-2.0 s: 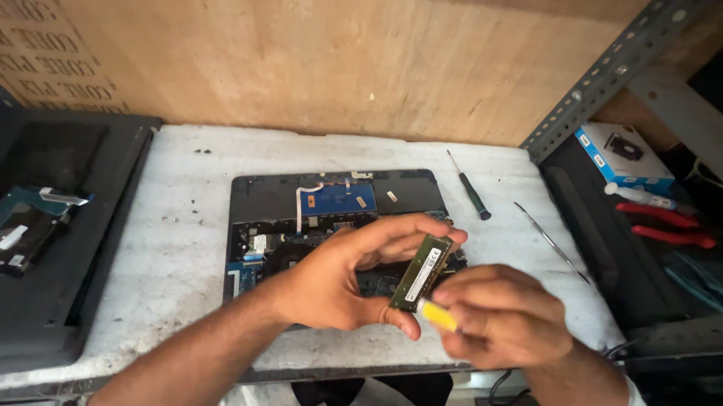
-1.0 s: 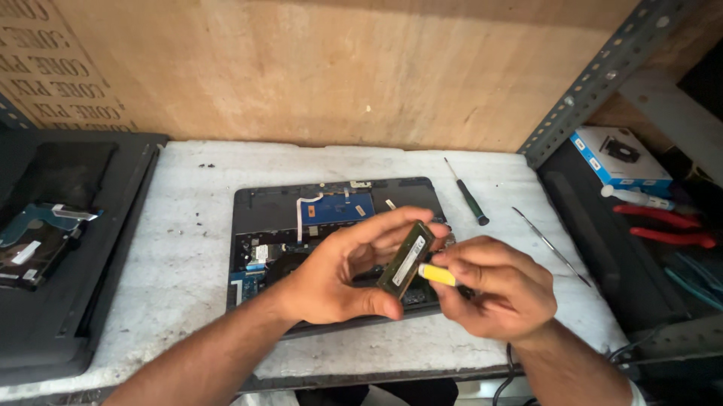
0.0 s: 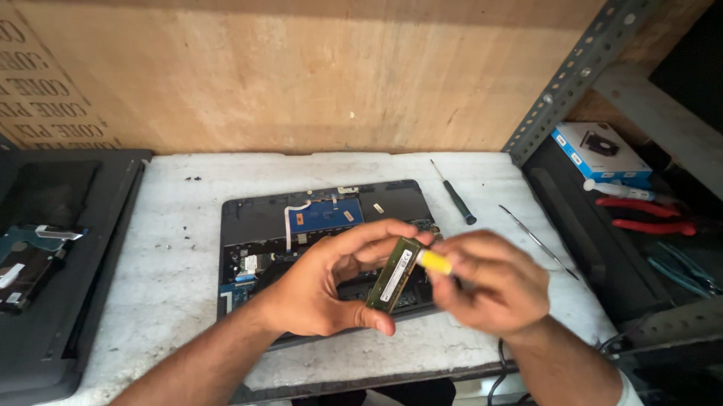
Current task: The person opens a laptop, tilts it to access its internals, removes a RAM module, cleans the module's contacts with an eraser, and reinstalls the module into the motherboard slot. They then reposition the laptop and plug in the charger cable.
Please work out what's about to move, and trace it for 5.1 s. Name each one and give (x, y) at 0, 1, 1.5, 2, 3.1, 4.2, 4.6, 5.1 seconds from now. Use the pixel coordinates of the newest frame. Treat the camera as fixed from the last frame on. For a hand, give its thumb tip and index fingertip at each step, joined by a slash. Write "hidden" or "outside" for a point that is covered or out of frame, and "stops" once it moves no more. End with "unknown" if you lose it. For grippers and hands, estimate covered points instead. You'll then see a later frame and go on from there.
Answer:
eraser in yellow and teal sleeve: (436, 262) (428, 269) (416, 298) (425, 301) (446, 268) (442, 264) (437, 275) (414, 317)
right hand: (433, 268)/(454, 260) (421, 286)/(442, 268) (419, 299)/(436, 282) (425, 308)/(442, 291) (439, 278)/(462, 262) (439, 269)/(458, 256) (431, 284)/(453, 269) (416, 319)/(436, 304)

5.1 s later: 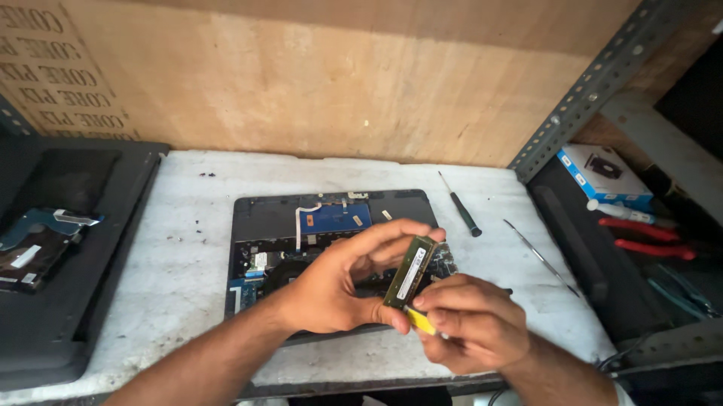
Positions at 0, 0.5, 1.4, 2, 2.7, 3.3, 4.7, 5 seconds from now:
green RAM module: (410, 272) (408, 268) (399, 269) (398, 276) (402, 283) (405, 293) (404, 279) (404, 277)
eraser in yellow and teal sleeve: (421, 321) (440, 289) (424, 260) (419, 288) (426, 288) (443, 275) (428, 298) (425, 296)
left hand: (405, 333)/(428, 227) (407, 328)/(419, 226) (403, 327)/(409, 229) (395, 332)/(412, 233) (399, 344)/(415, 244) (397, 354)/(421, 254) (401, 335)/(418, 233) (401, 336)/(419, 232)
right hand: (423, 324)/(444, 310) (415, 295)/(422, 291) (440, 253)/(427, 244) (421, 292)/(440, 284) (428, 291)/(445, 291) (433, 281)/(452, 284) (428, 311)/(444, 302) (425, 313)/(441, 304)

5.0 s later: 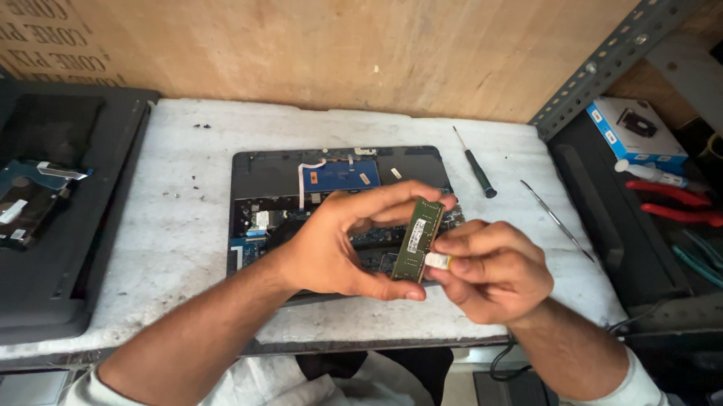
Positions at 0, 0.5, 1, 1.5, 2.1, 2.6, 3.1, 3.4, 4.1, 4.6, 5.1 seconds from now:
green RAM module: (418, 240) (419, 240) (434, 243) (432, 239) (431, 246) (426, 241) (420, 230) (419, 244) (431, 327) (405, 227) (413, 233)
eraser in yellow and teal sleeve: (439, 261) (435, 290) (448, 291) (459, 262) (477, 223) (458, 235) (416, 298) (517, 191) (500, 181) stops
left hand: (412, 302)/(437, 191) (412, 303)/(434, 198) (425, 297)/(452, 198) (425, 293)/(448, 192) (423, 310)/(448, 206) (422, 305)/(444, 190) (418, 291)/(434, 184) (412, 315)/(437, 197) (410, 377)/(458, 286) (422, 264)/(407, 172) (422, 285)/(417, 175)
right hand: (438, 278)/(456, 269) (428, 296)/(451, 292) (436, 298)/(469, 299) (443, 280)/(473, 276) (463, 229)/(486, 232) (447, 244)/(468, 247) (415, 304)/(423, 310) (504, 194)/(520, 196) (494, 169)/(499, 163) (440, 209)/(441, 198) (432, 232)/(432, 223)

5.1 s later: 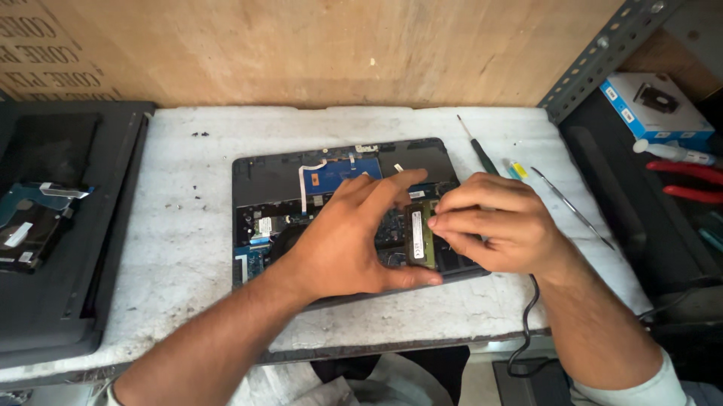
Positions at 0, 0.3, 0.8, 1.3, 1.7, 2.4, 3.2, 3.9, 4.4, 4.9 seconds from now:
green RAM module: (420, 235) (419, 234) (418, 235) (418, 217) (429, 210) (425, 218) (427, 218) (433, 220) stops
left hand: (432, 289)/(420, 174) (429, 285)/(422, 167) (422, 284)/(426, 167) (424, 246)/(429, 167) (409, 216)/(367, 123) (400, 199)/(372, 139) (398, 216)/(382, 179) (398, 229)/(391, 231) (401, 235)/(389, 232) (402, 235)/(392, 232)
right hand: (440, 232)/(439, 223) (442, 235)/(440, 224) (437, 234)/(441, 229) (431, 226)/(436, 221) (449, 228)/(458, 224) (436, 234)/(443, 233) (434, 233)/(445, 232) (453, 229)/(462, 218) (450, 230)/(454, 227) (454, 229)/(457, 226)

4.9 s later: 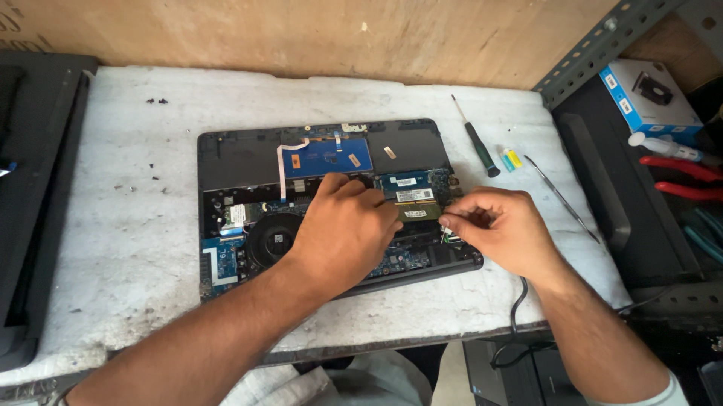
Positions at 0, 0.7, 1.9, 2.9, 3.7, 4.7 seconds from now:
green RAM module: (419, 212) (418, 210) (419, 213) (449, 186) stops
grey laptop with exposed motherboard: (333, 205) (333, 205) (333, 205) (337, 209) (337, 211) (360, 147)
left hand: (394, 229)/(383, 226) (394, 226)/(383, 222) (435, 298)/(395, 223) (241, 117)/(196, 149) (229, 112)/(206, 143) (135, 28)/(132, 17)
right hand: (446, 221)/(448, 218) (445, 219)/(446, 217) (435, 250)/(431, 223) (444, 93)/(444, 114) (477, 80)/(438, 108) (577, 69)/(604, 55)

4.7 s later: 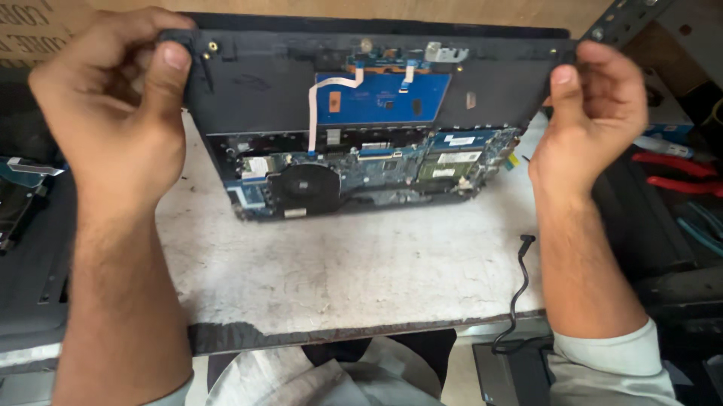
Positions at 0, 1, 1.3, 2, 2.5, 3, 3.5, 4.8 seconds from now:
grey laptop with exposed motherboard: (367, 141) (365, 151) (366, 151) (359, 184) (364, 171) (362, 169) (366, 168) (371, 194)
left hand: (187, 41)/(184, 33) (181, 33)/(198, 87) (194, 17)/(210, 68) (212, 27)/(208, 34) (217, 46)/(222, 47) (223, 49)/(221, 47) (233, 52)/(233, 66) (197, 72)/(226, 100)
right hand: (559, 70)/(583, 58) (470, 124)/(516, 60) (481, 122)/(520, 68) (553, 241)/(552, 156) (562, 156)/(578, 99) (649, 121)/(576, 152) (643, 146)/(578, 140) (588, 85)/(549, 96)

